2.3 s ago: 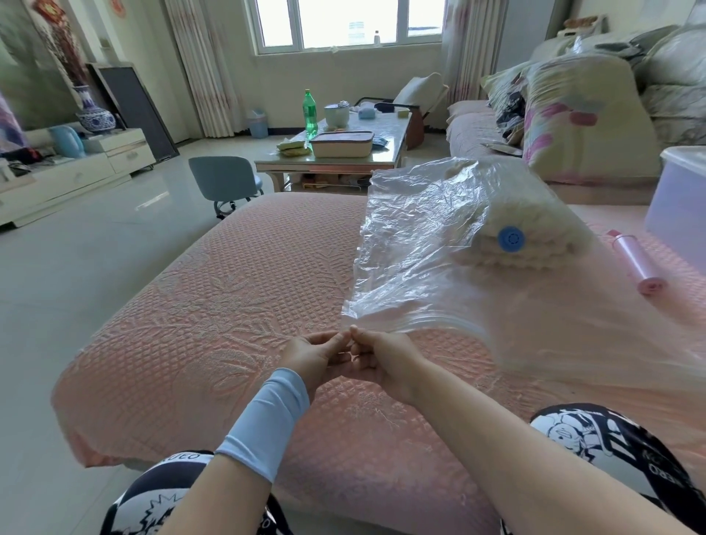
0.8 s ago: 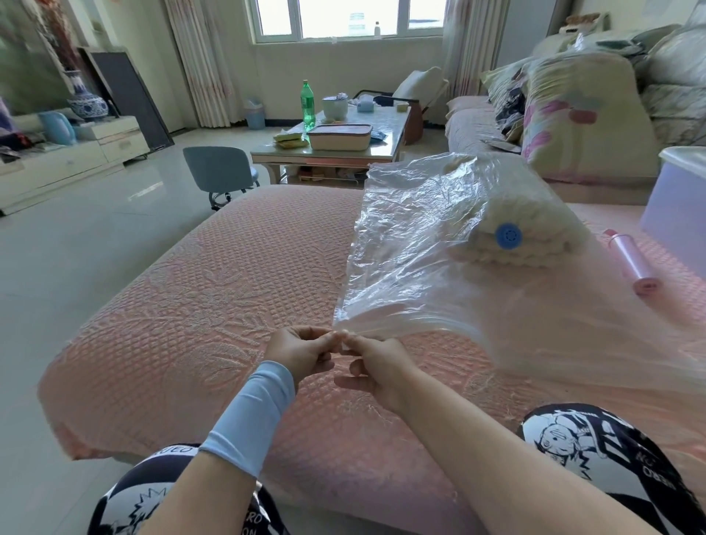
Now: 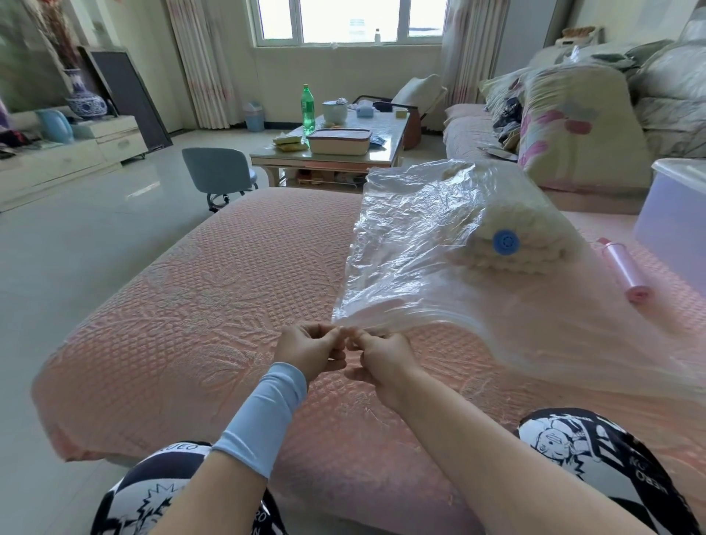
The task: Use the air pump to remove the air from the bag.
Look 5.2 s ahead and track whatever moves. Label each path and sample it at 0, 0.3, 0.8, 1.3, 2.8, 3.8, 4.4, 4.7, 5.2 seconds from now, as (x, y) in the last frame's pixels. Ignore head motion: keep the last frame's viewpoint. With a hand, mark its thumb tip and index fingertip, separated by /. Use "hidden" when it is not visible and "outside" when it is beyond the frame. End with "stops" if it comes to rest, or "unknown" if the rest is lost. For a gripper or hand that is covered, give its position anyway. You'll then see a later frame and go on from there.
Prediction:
clear vacuum bag with folded blanket: (480, 274) (481, 275) (481, 273) (483, 271) (479, 267) (478, 263) (475, 262) (471, 261) (470, 258)
left hand: (345, 330)/(345, 338) (343, 328)/(340, 334) (353, 330)/(350, 338) (353, 323)/(353, 327) (406, 327)/(407, 336) (453, 326)/(452, 335) (493, 312)/(492, 327) (515, 332)/(512, 342) (497, 317)/(492, 328)
right hand: (348, 327)/(340, 336) (376, 329)/(371, 332) (361, 331)/(360, 342) (409, 325)/(409, 337) (432, 337)/(432, 341) (469, 333)/(471, 336) (514, 334)/(515, 335) (512, 338)/(514, 336) (554, 341)/(553, 337)

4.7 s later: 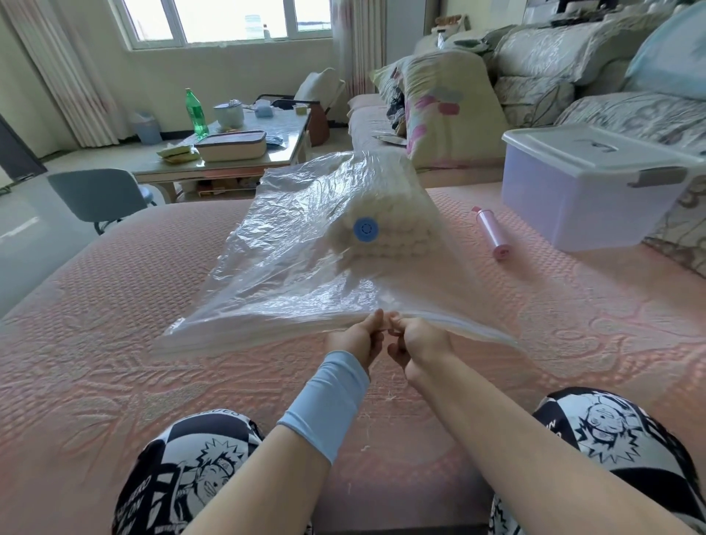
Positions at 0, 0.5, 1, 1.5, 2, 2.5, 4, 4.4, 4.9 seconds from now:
clear vacuum bag with folded blanket: (336, 254) (331, 251) (328, 252) (330, 252) (327, 253) (332, 255) (328, 278) (333, 270) (345, 268)
left hand: (385, 313)/(385, 322) (368, 302)/(365, 314) (409, 312)/(402, 323) (434, 304)/(435, 318) (439, 317)/(437, 329) (458, 320)/(461, 330) (413, 313)/(378, 271) (351, 235)/(358, 229) (348, 226)/(353, 224)
right hand: (387, 319)/(385, 317) (421, 313)/(419, 310) (426, 319)/(427, 317) (457, 314)/(456, 312) (485, 322)/(488, 323) (480, 310)/(477, 314) (453, 326)/(452, 303) (374, 242)/(376, 226) (368, 233)/(373, 224)

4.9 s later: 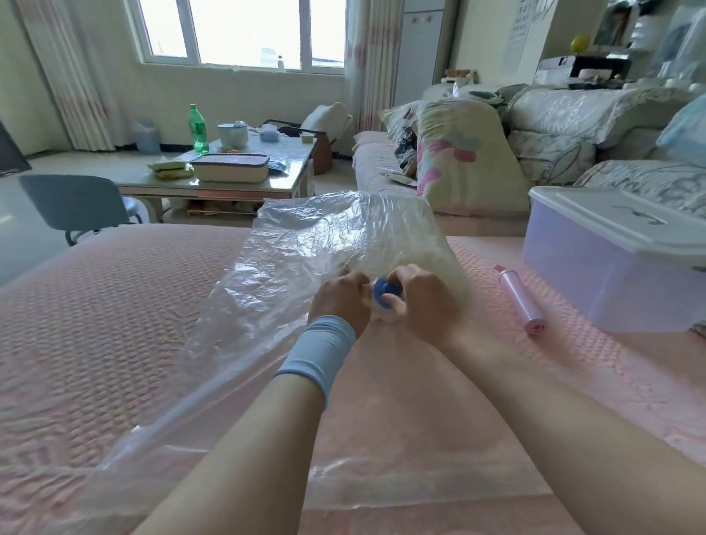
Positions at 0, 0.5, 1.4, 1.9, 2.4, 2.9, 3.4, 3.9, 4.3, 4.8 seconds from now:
clear vacuum bag with folded blanket: (347, 325) (353, 323) (350, 323) (351, 324) (347, 328) (339, 326) (323, 312) stops
blue valve cap: (387, 291) (396, 284) (394, 285) (391, 290) (397, 302) (414, 292) (550, 355) (572, 373) stops
pink hand air pump: (521, 300) (521, 300) (521, 300) (521, 300) (521, 300) (521, 300) (521, 300) (523, 296) (536, 285) (499, 237)
left hand: (362, 284)/(368, 281) (381, 278)/(384, 278) (375, 281)/(378, 279) (374, 283)/(378, 282) (379, 312)/(360, 270) (396, 310)/(381, 260) (513, 317)/(516, 299) (529, 323)/(521, 313) (535, 299)/(529, 298) (465, 282)/(464, 250)
right hand: (386, 295)/(393, 284) (406, 293)/(388, 277) (385, 296)/(392, 278) (394, 298)/(389, 282) (394, 311)/(392, 294) (407, 297)/(408, 286) (542, 358)/(541, 348) (546, 315)/(551, 310) (528, 297)/(525, 306) (462, 260)/(454, 261)

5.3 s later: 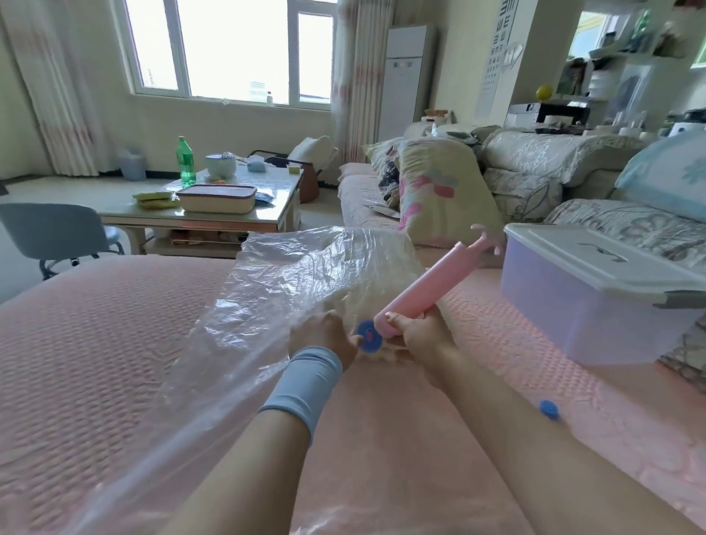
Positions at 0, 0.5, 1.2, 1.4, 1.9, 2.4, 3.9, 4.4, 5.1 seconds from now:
clear vacuum bag with folded blanket: (336, 364) (348, 357) (360, 361) (360, 361) (358, 362) (358, 363) (351, 362) stops
pink hand air pump: (432, 286) (434, 287) (443, 273) (441, 271) (443, 273) (441, 267) (434, 264) (442, 267) (425, 264)
left hand: (360, 333)/(338, 324) (363, 316)/(359, 318) (377, 310)/(369, 315) (376, 305)/(372, 312) (376, 303)/(373, 308) (375, 302)/(370, 307) (375, 304)/(373, 312) (376, 306)/(376, 311) (372, 312)/(372, 320)
right hand: (387, 311)/(402, 307) (387, 314)/(394, 310) (408, 297)/(409, 289) (408, 288)/(415, 283) (412, 295)/(411, 287) (411, 302)/(411, 287) (397, 295)/(411, 278) (386, 288)/(420, 273) (389, 291)/(413, 276)

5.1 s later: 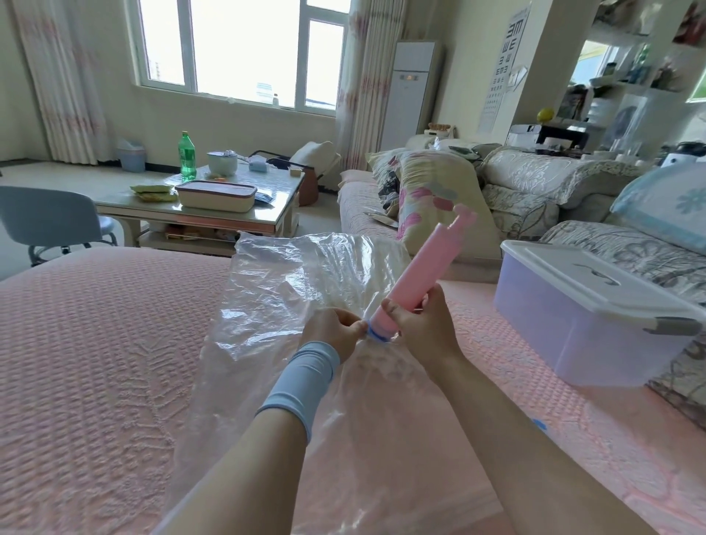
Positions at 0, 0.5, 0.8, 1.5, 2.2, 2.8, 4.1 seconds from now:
clear vacuum bag with folded blanket: (342, 373) (317, 380) (345, 392) stops
pink hand air pump: (421, 275) (354, 311) (358, 318) (393, 334) (408, 328) (406, 332) (396, 332)
left hand: (366, 319)/(366, 327) (345, 423)/(314, 337) (380, 335)/(370, 280) (405, 360)/(401, 321) (422, 349)/(410, 310) (418, 356)/(412, 315) (409, 353)/(409, 324)
right hand: (384, 299)/(409, 286) (344, 354)/(363, 321) (347, 360)/(362, 321) (433, 341)/(431, 264) (463, 254)/(442, 232) (469, 253)/(440, 219) (428, 286)/(395, 257)

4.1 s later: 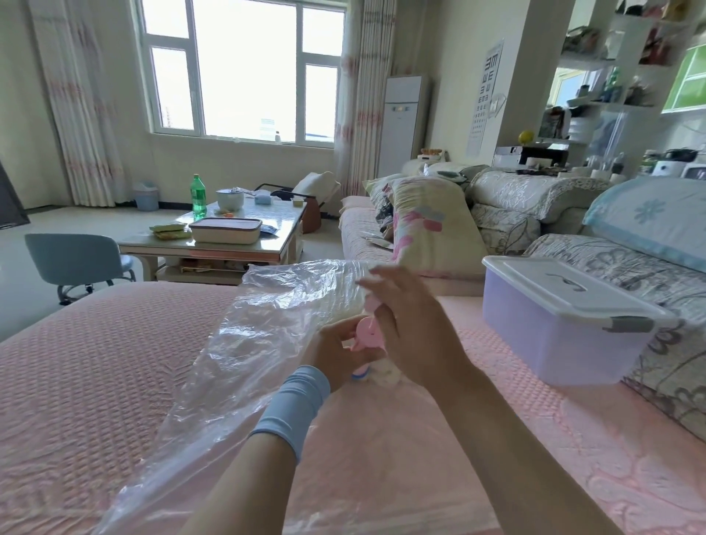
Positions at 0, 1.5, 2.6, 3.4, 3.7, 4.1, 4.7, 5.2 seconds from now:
pink hand air pump: (368, 335) (347, 323) (341, 329) (344, 335) (339, 326) stops
left hand: (383, 353)/(382, 330) (344, 286)/(352, 281) (334, 293)/(344, 287) (333, 315)/(344, 308) (301, 249)/(309, 237) (314, 247)/(320, 235) (322, 264)/(329, 255) (318, 266)/(325, 256)
right hand: (386, 298)/(361, 278) (332, 337)/(341, 309) (328, 343)/(336, 317) (330, 348)/(336, 319) stops

